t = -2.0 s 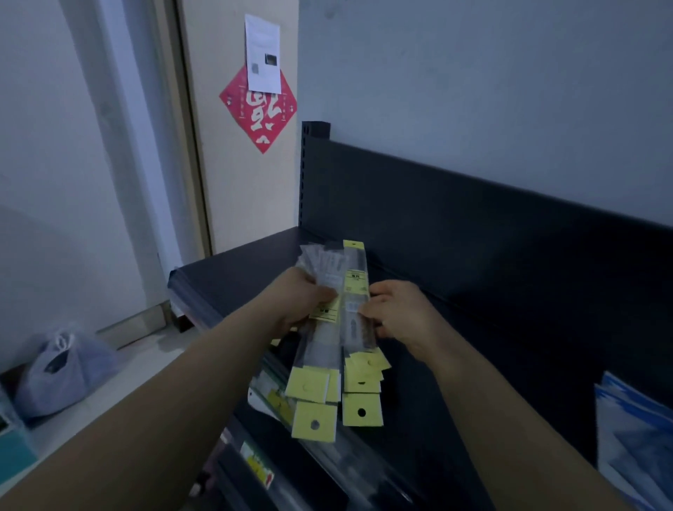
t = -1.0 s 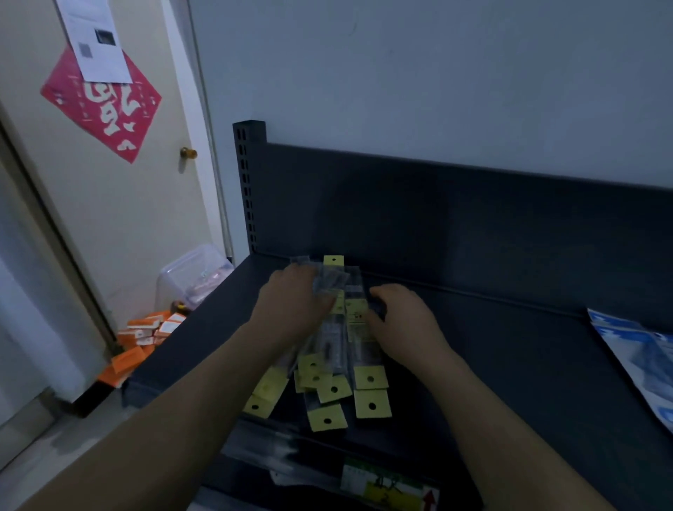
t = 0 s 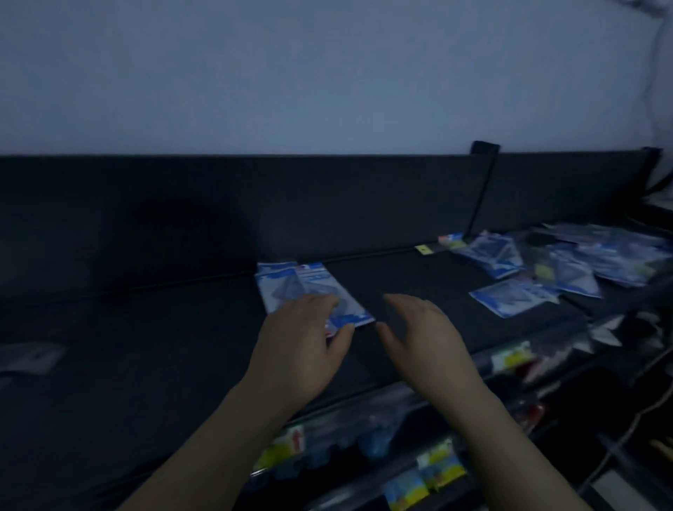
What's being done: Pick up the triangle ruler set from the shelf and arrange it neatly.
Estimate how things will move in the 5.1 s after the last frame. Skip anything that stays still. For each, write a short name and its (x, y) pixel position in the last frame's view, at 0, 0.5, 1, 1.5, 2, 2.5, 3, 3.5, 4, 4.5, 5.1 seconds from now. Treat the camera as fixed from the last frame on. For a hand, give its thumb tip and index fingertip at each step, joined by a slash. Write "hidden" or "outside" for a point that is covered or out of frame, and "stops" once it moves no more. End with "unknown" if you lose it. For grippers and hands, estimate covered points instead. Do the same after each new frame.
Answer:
bunch of rulers in clear sleeves: hidden hidden hidden hidden hidden hidden hidden (527, 252) (523, 240) (544, 251) (553, 252)
clear ruler with yellow tag: hidden (542, 271) (542, 271) (542, 271) (542, 271) (542, 271) (542, 271) (540, 266) (540, 249) (561, 259) (565, 260)
left hand: (354, 323)/(340, 303) (521, 289)/(505, 270) (538, 257)/(524, 255) (539, 262)/(525, 264) (551, 264)/(524, 259) (547, 257)/(516, 238) (545, 255)/(519, 248) (543, 258)/(522, 251) (539, 238)/(527, 233) (557, 248)/(543, 246) (547, 245)/(538, 246)
right hand: (378, 319)/(382, 291) (538, 303)/(538, 281) (576, 271)/(577, 260) (573, 267)/(566, 264) (562, 260)/(551, 261) (566, 262)/(559, 257) (574, 251)/(564, 248) (572, 239)/(571, 240) (585, 212)/(583, 217) (581, 245)/(582, 252) (575, 244)/(589, 251)

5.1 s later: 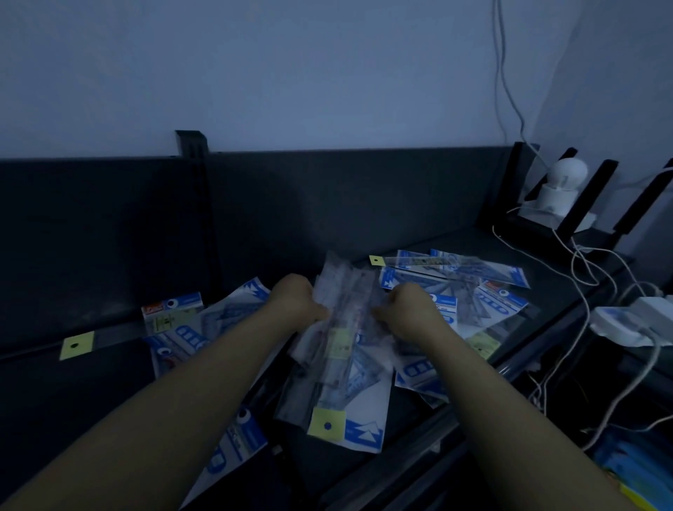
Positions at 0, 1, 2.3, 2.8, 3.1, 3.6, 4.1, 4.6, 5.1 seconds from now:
bunch of rulers in clear sleeves: (339, 321) (337, 308) (224, 306) (146, 416) (133, 433) (65, 408) outside hidden hidden
clear ruler with yellow tag: (338, 346) (353, 352) hidden (346, 355) stops
left hand: (331, 308)/(319, 310) (337, 309)/(325, 295) (204, 306)/(200, 298) (65, 440)/(58, 437) (57, 479)/(18, 453) outside outside unknown
right hand: (375, 304)/(390, 319) (353, 317)/(361, 304) (232, 307)/(231, 291) (153, 415)/(173, 383) (125, 442)/(152, 405) (46, 410)/(69, 382) outside unknown

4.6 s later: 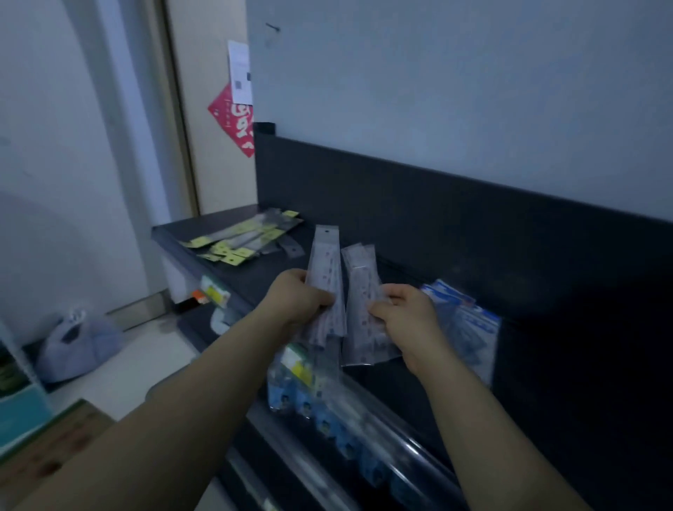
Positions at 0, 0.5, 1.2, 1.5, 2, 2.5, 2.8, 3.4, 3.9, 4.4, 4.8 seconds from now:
bunch of rulers in clear sleeves: (345, 300) (264, 264) (269, 238) (265, 236) (261, 231) stops
left hand: (335, 293)/(327, 284) (245, 249)/(240, 239) (250, 225)/(248, 212) (253, 225)/(252, 213) (262, 225)/(274, 214) (318, 268)/(341, 256) (424, 354)/(448, 335) outside outside outside outside
right hand: (368, 305)/(374, 292) (280, 260)/(290, 250) (274, 233)/(280, 228) (255, 229)/(277, 225) (273, 231)/(296, 218) (339, 286)/(369, 272) (442, 379)/(495, 365) outside outside outside outside

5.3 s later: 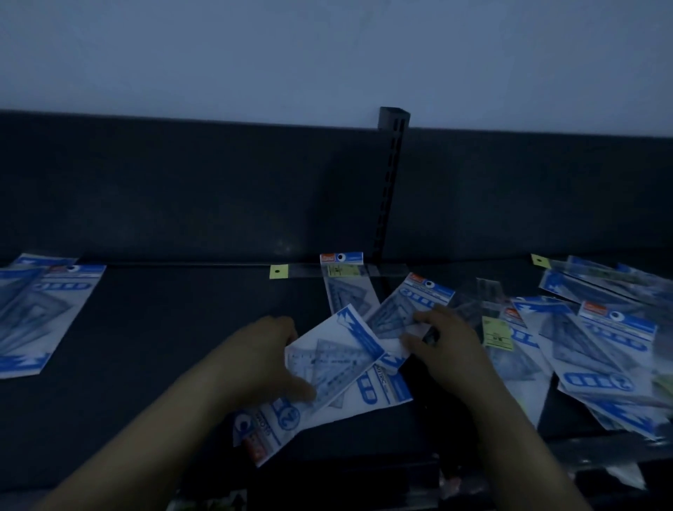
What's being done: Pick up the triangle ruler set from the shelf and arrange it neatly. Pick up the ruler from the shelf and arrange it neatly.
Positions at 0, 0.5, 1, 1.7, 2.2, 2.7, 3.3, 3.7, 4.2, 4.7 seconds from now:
blue and white triangle ruler set: (321, 371) (264, 308) (348, 285) (351, 318) (370, 306) (159, 298) (13, 328) (7, 314) stops
blue and white triangle ruler set: (352, 398) (288, 316) (343, 300) (351, 328) (383, 317) (170, 306) (25, 329) (32, 323) stops
blue and white triangle ruler set: (405, 314) (394, 316) (392, 325) (415, 323) (418, 309) (199, 296) (60, 323) (52, 332) stops
clear ruler with yellow tag: (334, 271) (334, 271) (334, 271) (334, 271) (334, 271) (334, 271) (334, 271) (334, 271) (334, 271) (368, 286)
left hand: (319, 396)/(298, 356) (272, 325)/(265, 315) (348, 299)/(332, 286) (364, 310)/(345, 319) (364, 298)/(364, 289) (125, 294)/(116, 288) outside (64, 292)/(65, 263) (305, 282)/(307, 265) (356, 303)/(345, 293)
right hand: (402, 335)/(411, 313) (406, 343)/(398, 304) (416, 331)/(405, 312) (437, 304)/(424, 303) (415, 300)/(416, 289) (174, 297)/(183, 266) (38, 325)/(61, 296) (113, 309)/(145, 269) (368, 315)/(386, 285) (475, 342)/(481, 342)

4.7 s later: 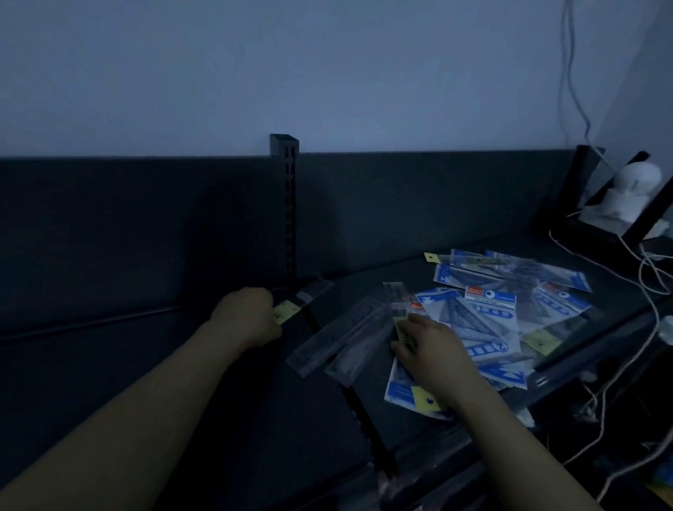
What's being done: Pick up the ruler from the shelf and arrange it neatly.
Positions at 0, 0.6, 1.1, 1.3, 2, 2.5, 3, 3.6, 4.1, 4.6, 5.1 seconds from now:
clear ruler with yellow tag: (286, 310) (319, 335) (344, 342) (343, 335) (350, 330) (283, 335) outside hidden hidden hidden hidden
clear ruler with yellow tag: (405, 337) (421, 342) (422, 340) (425, 342) (428, 338) (337, 323) outside hidden hidden hidden hidden
left hand: (277, 329)/(263, 323) (339, 321)/(325, 318) (362, 346)/(340, 331) (357, 336)/(350, 340) (372, 340)/(357, 337) (294, 324)/(307, 323) outside unknown
right hand: (391, 342)/(396, 340) (404, 337)/(408, 345) (404, 332)/(400, 325) (408, 335)/(410, 317) (408, 339)/(433, 344) (318, 322)/(325, 315) outside unknown

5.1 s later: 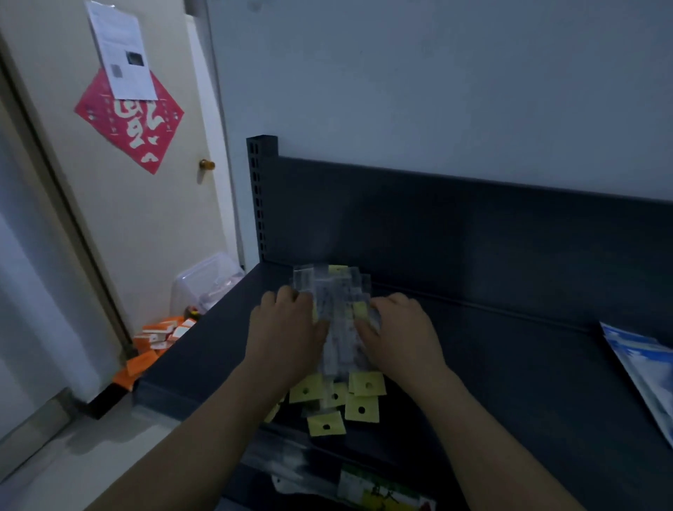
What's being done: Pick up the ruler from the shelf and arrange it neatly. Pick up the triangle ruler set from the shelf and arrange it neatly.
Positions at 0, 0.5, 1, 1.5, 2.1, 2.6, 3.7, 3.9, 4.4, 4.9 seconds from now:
left hand: (328, 314)/(311, 298) (485, 368)/(473, 360) outside outside outside outside outside outside outside outside
right hand: (358, 316)/(366, 313) (523, 381)/(528, 351) outside outside unknown

